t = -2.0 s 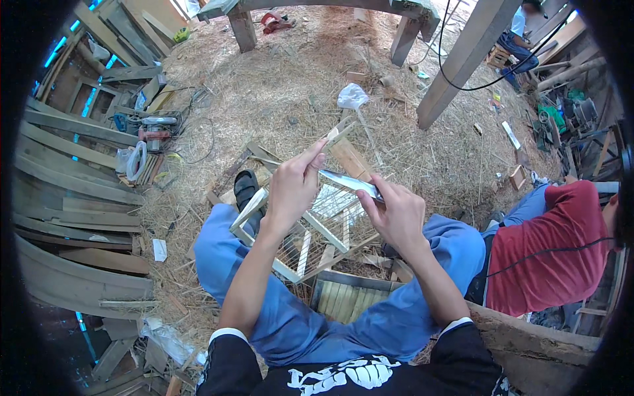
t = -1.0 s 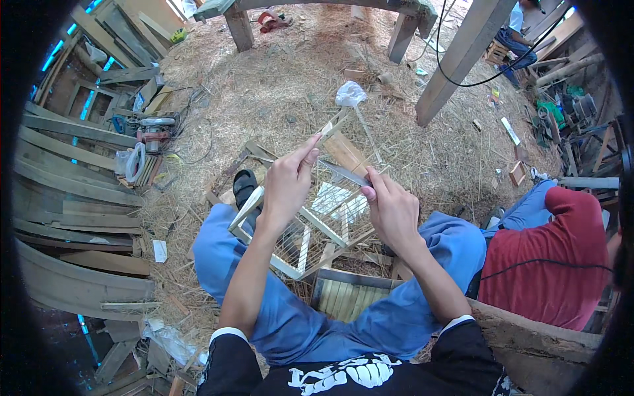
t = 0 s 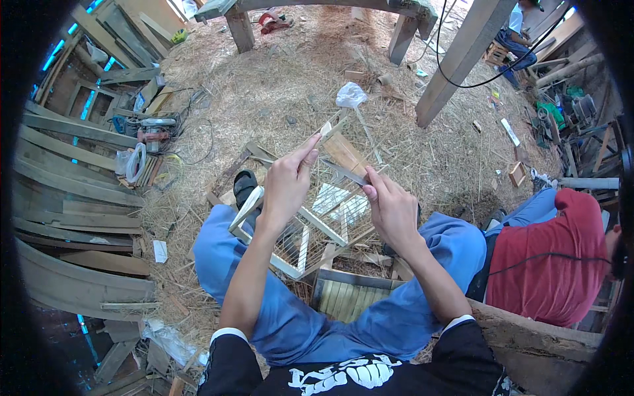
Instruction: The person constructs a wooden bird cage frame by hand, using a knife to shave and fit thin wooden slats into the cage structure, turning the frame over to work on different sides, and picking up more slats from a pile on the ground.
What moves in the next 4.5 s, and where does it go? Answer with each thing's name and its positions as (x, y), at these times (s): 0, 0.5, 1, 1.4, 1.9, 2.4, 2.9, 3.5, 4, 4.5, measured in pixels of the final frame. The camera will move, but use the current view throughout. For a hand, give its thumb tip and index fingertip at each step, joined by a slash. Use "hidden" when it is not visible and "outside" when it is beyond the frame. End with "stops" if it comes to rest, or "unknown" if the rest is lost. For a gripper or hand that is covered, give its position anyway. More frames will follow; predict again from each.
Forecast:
wooden bird cage frame: (312, 201) (312, 200) (311, 203) (311, 202) (314, 201) (312, 202) (319, 197) (312, 191) (318, 192) (343, 211)
steel-bladed knife: (351, 175) (350, 179) (350, 178) (348, 177) (350, 175) (348, 175) (391, 152) (400, 150) (398, 158) (376, 148)
left hand: (316, 151)/(317, 136) (314, 160)/(316, 146) (322, 168)/(323, 144) (312, 162)/(314, 138) (319, 163)/(320, 141) (323, 168)/(325, 146) (322, 157)/(321, 133) (279, 154)/(268, 133) (278, 161)/(263, 145) (316, 171)/(301, 149)
right hand: (365, 189)/(368, 170) (357, 191)/(368, 177) (354, 187)/(366, 184) (357, 187)/(367, 175) (354, 187)/(368, 182) (353, 181)/(370, 188) (397, 162)/(396, 163) (396, 174)/(405, 150) (385, 167)/(397, 151) (352, 163)/(355, 163)

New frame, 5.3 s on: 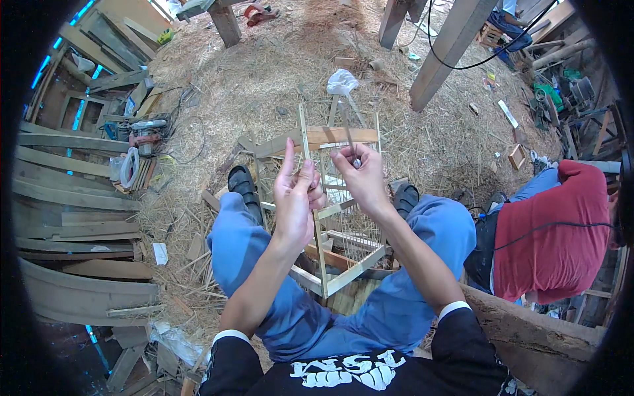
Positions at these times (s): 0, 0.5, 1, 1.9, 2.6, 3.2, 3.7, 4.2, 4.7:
wooden bird cage frame: (337, 203) (328, 198) (305, 181) (337, 156) (330, 165) (321, 196) (322, 199) (314, 199) (316, 201)
steel-bladed knife: (352, 146) (371, 130) (365, 149) (353, 186) (353, 186) hidden hidden hidden hidden
left hand: (308, 163)/(288, 144) (284, 154)/(268, 138) (236, 156)/(227, 136) (320, 195)/(301, 150) (268, 152)/(244, 131) (240, 158)/(219, 164) (237, 145)/(219, 145) (236, 140)/(222, 143) (238, 139)/(224, 142)
right hand: (333, 153)/(334, 160) (357, 150)/(364, 142) (355, 167)/(363, 150) (398, 144)/(395, 138) (395, 145)/(391, 142) (387, 160)/(387, 154) (334, 158)/(338, 140) (296, 149)/(292, 140) (299, 157)/(295, 148)

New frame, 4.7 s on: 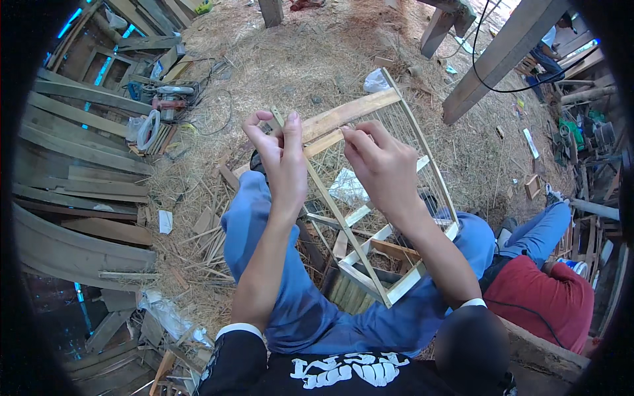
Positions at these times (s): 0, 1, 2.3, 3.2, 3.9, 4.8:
right hand: (349, 145)/(348, 135) (350, 141)/(352, 133) (353, 149)/(360, 149) (354, 161)/(360, 160) stops

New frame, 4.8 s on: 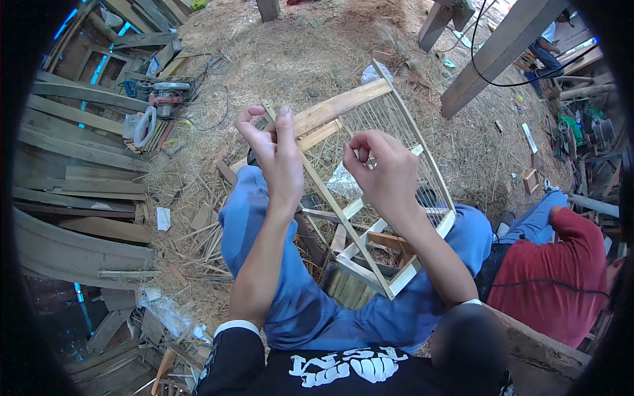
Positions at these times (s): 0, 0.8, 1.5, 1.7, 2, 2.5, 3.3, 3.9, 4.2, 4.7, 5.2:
wooden bird cage frame: (355, 185) (357, 184) (341, 134) (332, 113) (353, 106) (375, 106) (380, 170) (361, 194) stops
left hand: (283, 108)/(264, 109) (283, 109)/(264, 107) (231, 124)/(214, 132) (217, 130)/(204, 144) (232, 128)/(219, 141) (299, 132)/(260, 127) (331, 118)/(340, 120) (309, 121)/(325, 135) (304, 122)/(319, 135) (305, 124)/(321, 138) (308, 124)/(324, 140)
right hand: (350, 151)/(357, 150) (348, 155)/(356, 153) (413, 152)/(434, 125) (409, 154)/(435, 135) (418, 150)/(422, 139) (442, 138)/(454, 123) (433, 138)/(441, 113) (394, 135)/(399, 135) (387, 137)/(393, 137) stops

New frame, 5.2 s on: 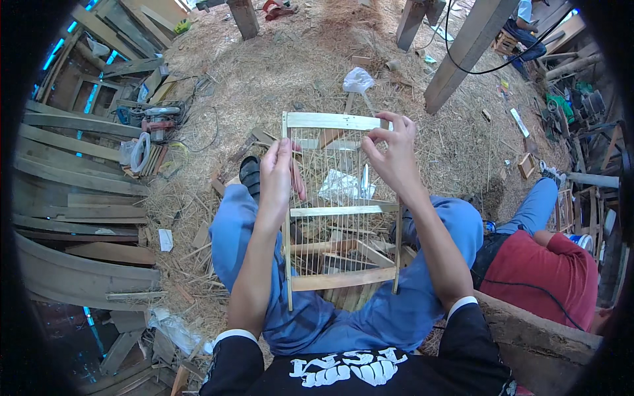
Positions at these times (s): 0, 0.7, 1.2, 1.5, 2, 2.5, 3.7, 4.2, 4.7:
wooden bird cage frame: (342, 201) (338, 198) (337, 195) (340, 197) (341, 197) (331, 178) (351, 155) stops
left hand: (282, 137)/(300, 150) (279, 135)/(296, 141) (277, 133)/(294, 141) (293, 140)/(300, 131) (294, 135)/(300, 123) (263, 125)/(276, 113) (314, 140)/(293, 122) (315, 145)/(291, 124) (317, 146)/(291, 124)
right hand: (366, 143)/(369, 142) (365, 142)/(369, 141) (365, 146)/(370, 144) (366, 145)/(371, 144) (369, 145)/(373, 144) (386, 129)/(377, 131) (388, 129)/(412, 96) (377, 136)/(381, 117) (377, 137)/(378, 117)

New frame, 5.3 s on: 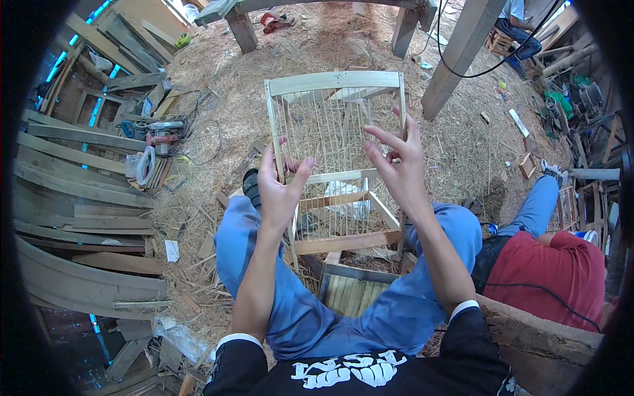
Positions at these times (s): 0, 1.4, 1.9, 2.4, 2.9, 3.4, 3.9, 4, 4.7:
left hand: (310, 159)/(287, 138) (319, 169)/(300, 132) (318, 169)/(300, 132) (315, 164)/(290, 126) (311, 167)/(288, 128) (313, 169)/(291, 129) (315, 172)/(292, 130) (316, 172)/(292, 129) (308, 165)/(273, 125)
right hand: (369, 146)/(369, 127) (365, 148)/(366, 127) (368, 146)/(368, 129) (370, 149)/(374, 145) (365, 155)/(370, 151) (365, 155)/(369, 149) (366, 152)/(368, 145) stops

